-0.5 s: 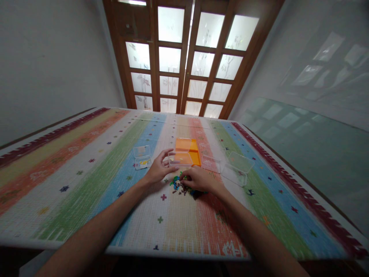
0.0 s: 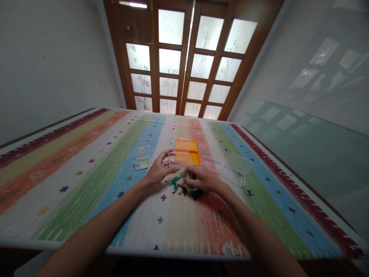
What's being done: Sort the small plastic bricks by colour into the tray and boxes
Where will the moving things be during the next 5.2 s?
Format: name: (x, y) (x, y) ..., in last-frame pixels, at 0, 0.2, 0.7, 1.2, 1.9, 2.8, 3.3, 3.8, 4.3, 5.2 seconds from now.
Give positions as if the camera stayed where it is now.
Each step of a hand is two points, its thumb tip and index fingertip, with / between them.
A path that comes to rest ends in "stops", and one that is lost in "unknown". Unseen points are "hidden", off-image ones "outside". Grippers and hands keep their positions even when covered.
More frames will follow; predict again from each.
left hand: (178, 169)/(175, 151) (180, 171)/(176, 153) (183, 175)/(180, 156) stops
right hand: (185, 181)/(184, 180) (187, 168)/(187, 168) (183, 164)/(181, 164) (182, 166)/(181, 166) (185, 166)/(182, 166) (187, 166)/(181, 166) (187, 165)/(182, 165) (187, 164)/(183, 164) (186, 164)/(181, 163) (183, 164)/(179, 165)

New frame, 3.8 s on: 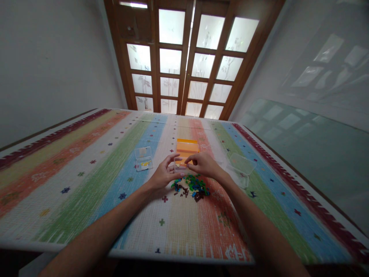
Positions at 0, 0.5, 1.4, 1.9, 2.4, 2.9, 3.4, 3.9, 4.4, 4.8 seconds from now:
right hand: (189, 165)/(184, 165) (187, 165)/(183, 164) (185, 165)/(181, 165) (188, 164)/(182, 164) (189, 165)/(184, 165) (194, 181)/(187, 181) (194, 183)/(187, 183) (192, 184)/(188, 183) stops

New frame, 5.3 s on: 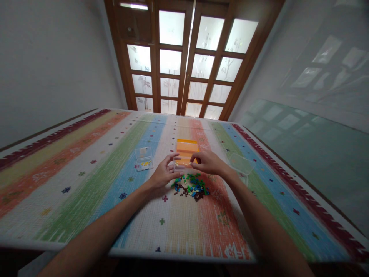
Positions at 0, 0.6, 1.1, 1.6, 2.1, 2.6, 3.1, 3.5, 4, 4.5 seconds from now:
right hand: (193, 164)/(191, 165) (190, 163)/(190, 165) (195, 162)/(192, 164) (196, 164)/(192, 164) (189, 165)/(187, 165) (190, 164)/(188, 164) (189, 163)/(186, 165) (191, 161)/(189, 163) (191, 183)/(189, 186) (190, 183)/(188, 186)

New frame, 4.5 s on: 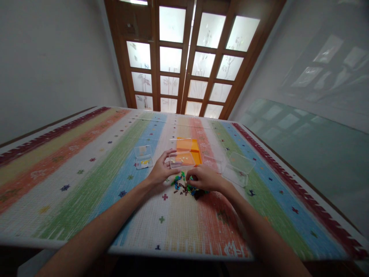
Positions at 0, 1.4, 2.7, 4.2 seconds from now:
right hand: (190, 182)/(188, 184) (191, 165)/(188, 166) (194, 162)/(188, 163) (203, 187)/(200, 189)

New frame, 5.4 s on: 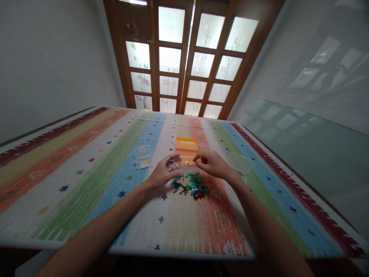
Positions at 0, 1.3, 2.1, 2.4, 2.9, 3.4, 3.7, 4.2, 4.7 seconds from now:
right hand: (196, 163)/(193, 164) (199, 191)/(197, 193) (194, 165)/(192, 166) (193, 163)/(192, 164) (198, 184)/(194, 186) (195, 188)/(190, 189) (197, 186)/(192, 187) (195, 184)/(194, 187) (193, 184)/(194, 187)

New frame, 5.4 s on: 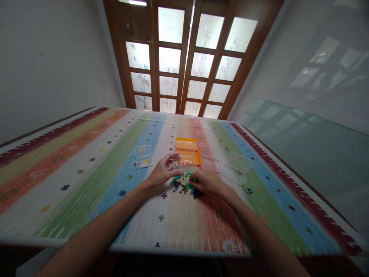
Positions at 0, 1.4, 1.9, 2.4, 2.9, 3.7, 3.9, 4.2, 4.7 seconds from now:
right hand: (192, 182)/(193, 185) (191, 166)/(191, 166) (189, 166)/(190, 167) (198, 171)/(196, 173) (197, 192)/(192, 193) (196, 186)/(190, 187) (195, 186)/(191, 187) (195, 187)/(193, 188) (196, 165)/(195, 165)

